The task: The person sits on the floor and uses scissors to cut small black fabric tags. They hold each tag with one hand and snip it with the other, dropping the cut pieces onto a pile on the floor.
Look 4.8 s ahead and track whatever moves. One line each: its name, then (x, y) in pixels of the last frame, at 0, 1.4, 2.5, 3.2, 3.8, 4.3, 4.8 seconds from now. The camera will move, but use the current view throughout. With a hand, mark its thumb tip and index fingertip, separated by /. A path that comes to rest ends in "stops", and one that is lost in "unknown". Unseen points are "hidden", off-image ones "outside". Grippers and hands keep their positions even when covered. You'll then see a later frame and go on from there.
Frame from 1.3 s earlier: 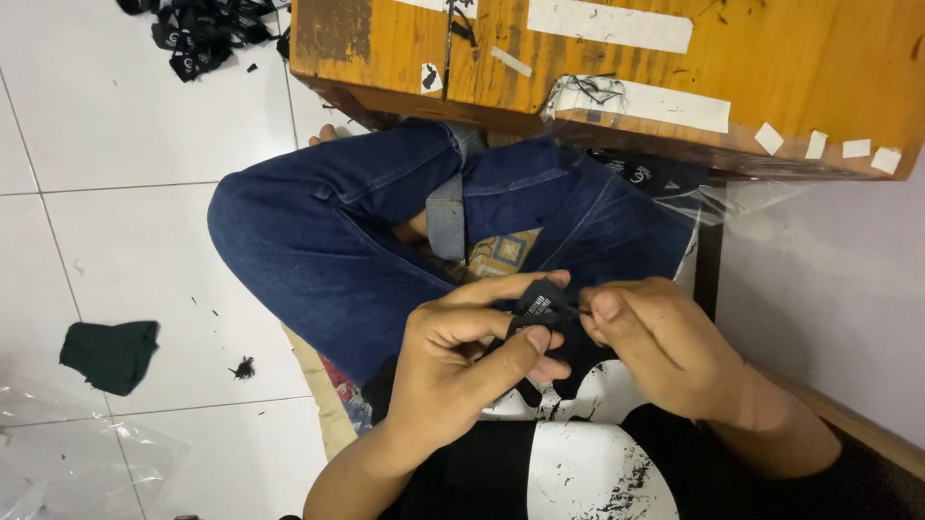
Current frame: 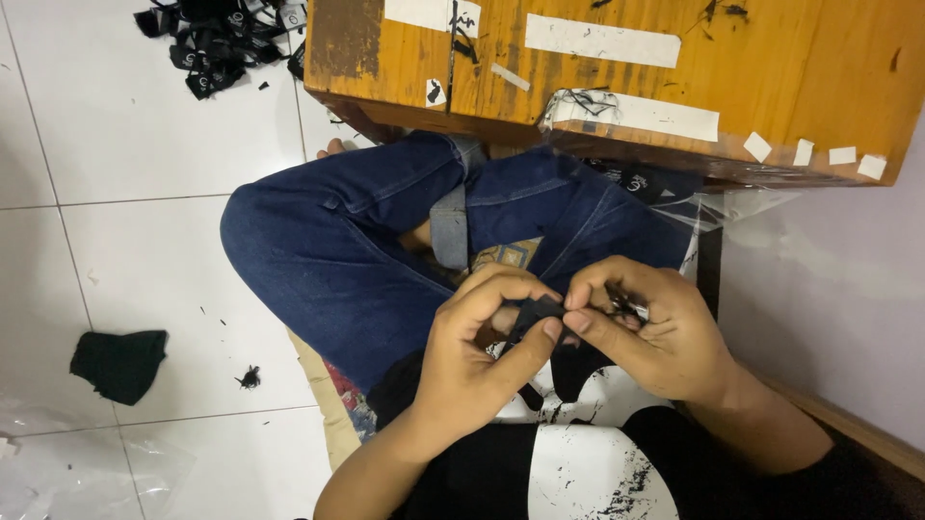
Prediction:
black thread snips: (624, 300) (621, 299) (618, 313) (622, 330) (620, 299) (616, 294) (610, 282)
left hand: (559, 320)/(556, 306) (546, 315)/(547, 305) (546, 319)/(539, 314) (526, 351)/(563, 320) (549, 322)/(562, 325) (547, 319)/(563, 316) (553, 322)/(562, 327)
right hand: (569, 316)/(572, 314) (562, 313)/(561, 307) (556, 320)/(558, 318) (562, 329)/(568, 330) (575, 314)/(556, 296) (564, 305)/(559, 309) (572, 305)/(568, 320)

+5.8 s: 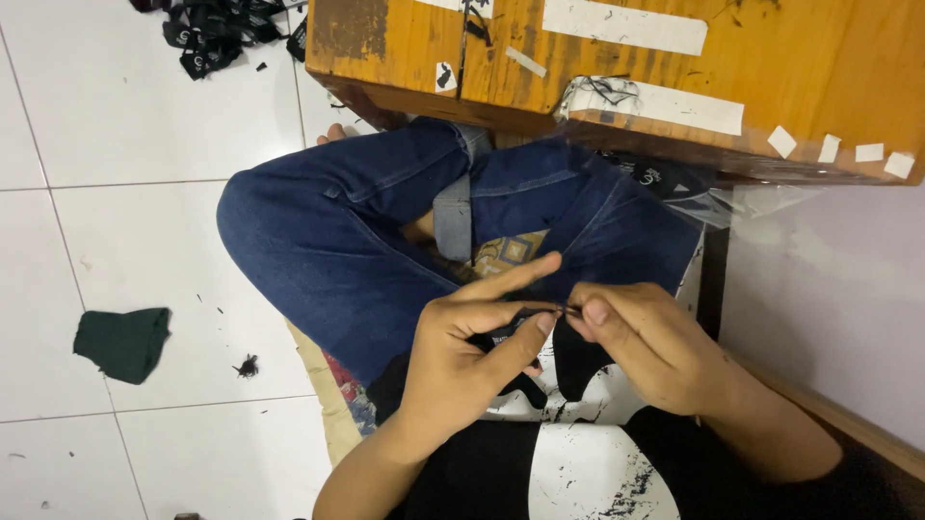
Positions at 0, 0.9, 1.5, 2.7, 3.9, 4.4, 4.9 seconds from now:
black fabric tag: (517, 326) (522, 316) (521, 315) (523, 311) (522, 309) (525, 302) (534, 304)
black thread snips: (577, 311) (569, 307) (568, 306) (566, 308) (563, 305) (566, 297) (626, 289)
left hand: (553, 321)/(566, 315) (555, 314)/(567, 312) (554, 313)/(567, 320) (555, 314)/(567, 317) (555, 311)/(565, 309) (556, 307)/(565, 313) (540, 299)/(560, 332)
right hand: (589, 305)/(593, 349) (577, 299)/(593, 351) (575, 300)/(536, 329) (567, 298)/(517, 269) (562, 292)/(571, 339) (573, 264)/(583, 332) (563, 295)/(564, 288)

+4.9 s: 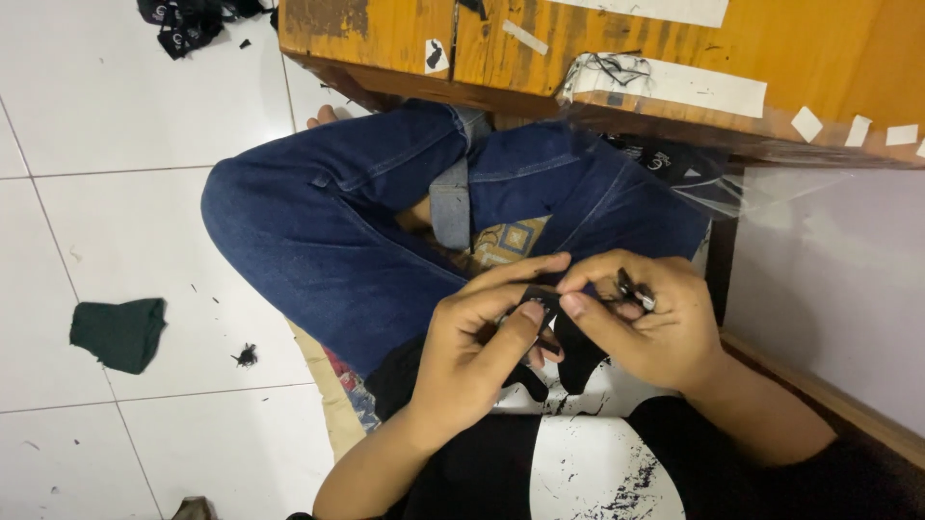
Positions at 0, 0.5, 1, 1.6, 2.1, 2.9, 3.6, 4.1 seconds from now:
black thread snips: (633, 292) (584, 308) (573, 303) (569, 301) stops
left hand: (541, 307)/(563, 340) (550, 305)/(566, 300) stops
right hand: (565, 297)/(567, 290) (594, 291)/(589, 339) (585, 292)/(589, 342) (576, 289)/(594, 337) (576, 289)/(591, 337) (574, 286)/(579, 334) (580, 288)/(588, 336) (574, 284)/(579, 332)

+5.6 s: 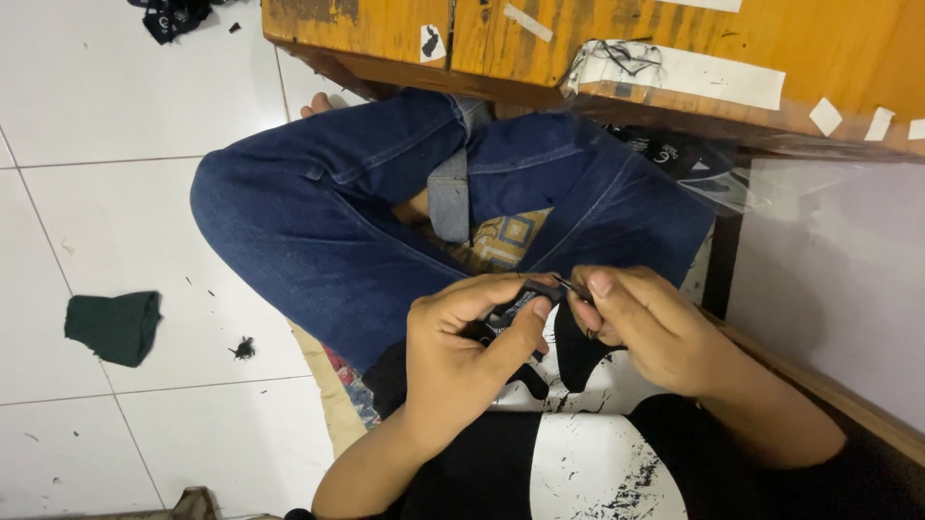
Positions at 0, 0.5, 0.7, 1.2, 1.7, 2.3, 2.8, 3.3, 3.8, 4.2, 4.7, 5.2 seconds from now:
black fabric tag: (520, 306) (532, 296) (536, 310) (542, 289) (542, 288) (540, 252) (362, 3) outside outside outside outside outside
black thread snips: (578, 290) (633, 294) (630, 312) (659, 310) (650, 298) (642, 273) outside outside outside outside outside outside
left hand: (548, 303)/(555, 285) (538, 289)/(556, 286) (518, 289)/(559, 282) (546, 305)/(519, 231) (554, 299)/(531, 268) (536, 268)/(521, 254) (362, 1)/outside outside outside outside outside outside
right hand: (593, 275)/(597, 335) (559, 316)/(571, 278) (556, 311)/(566, 303) (568, 298)/(589, 271) (572, 275)/(589, 270) (568, 246)/(577, 248) outside/(468, 14) outside outside outside outside outside

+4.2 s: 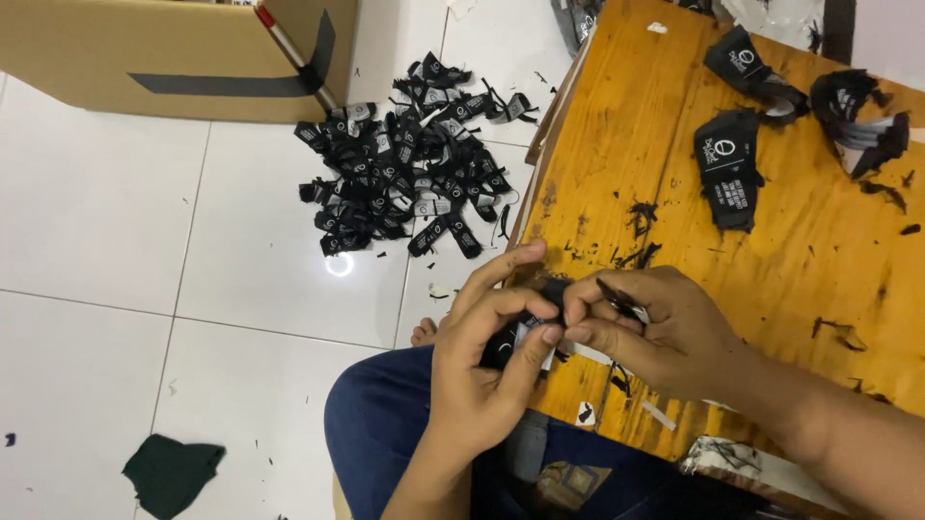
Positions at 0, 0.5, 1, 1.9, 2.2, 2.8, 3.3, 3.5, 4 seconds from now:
black fabric tag: (526, 326) (529, 319) (523, 312) (521, 312) (517, 312) (506, 309) stops
black thread snips: (623, 302) (619, 291) (613, 275) (646, 240) (661, 222) (568, 296) stops
left hand: (551, 322)/(558, 313) (561, 323)/(558, 309) (549, 307)/(547, 302) (544, 303)/(542, 298) (539, 301)/(537, 296) (526, 299)/(520, 281) stops
right hand: (568, 332)/(568, 328) (568, 326)/(574, 332) (564, 305)/(567, 311) (605, 272)/(606, 289) (625, 245)/(618, 253) (571, 290)/(586, 338) stops

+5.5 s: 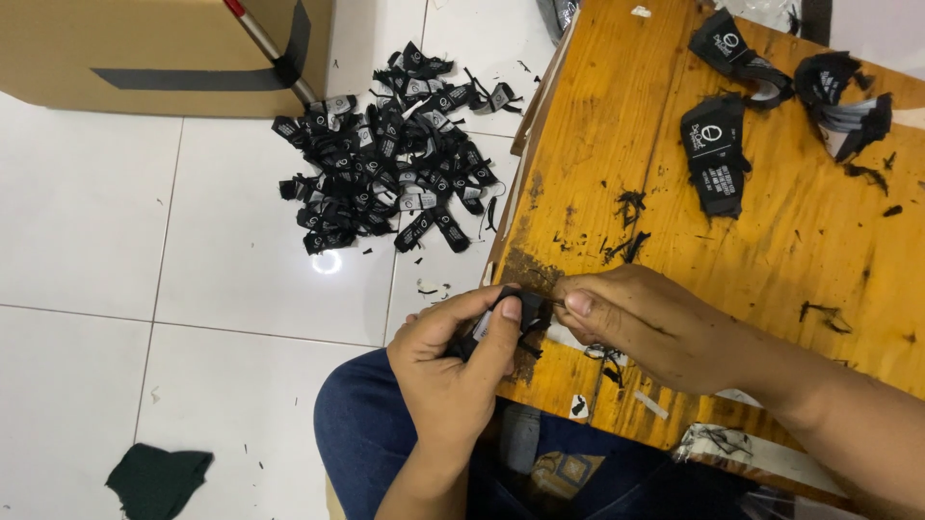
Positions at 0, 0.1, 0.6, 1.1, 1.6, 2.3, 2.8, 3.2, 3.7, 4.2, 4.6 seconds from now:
black fabric tag: (497, 321) (497, 321) (500, 321) (501, 321) (500, 321) (508, 327) (508, 327) (506, 327) (512, 330) stops
left hand: (514, 302)/(512, 292) (514, 302)/(512, 292) (515, 304)/(514, 294) (516, 302)/(513, 295) (516, 302)/(513, 295) (527, 309)/(525, 302) (529, 310)/(527, 303) (526, 309)/(523, 302) (533, 310)/(533, 305) stops

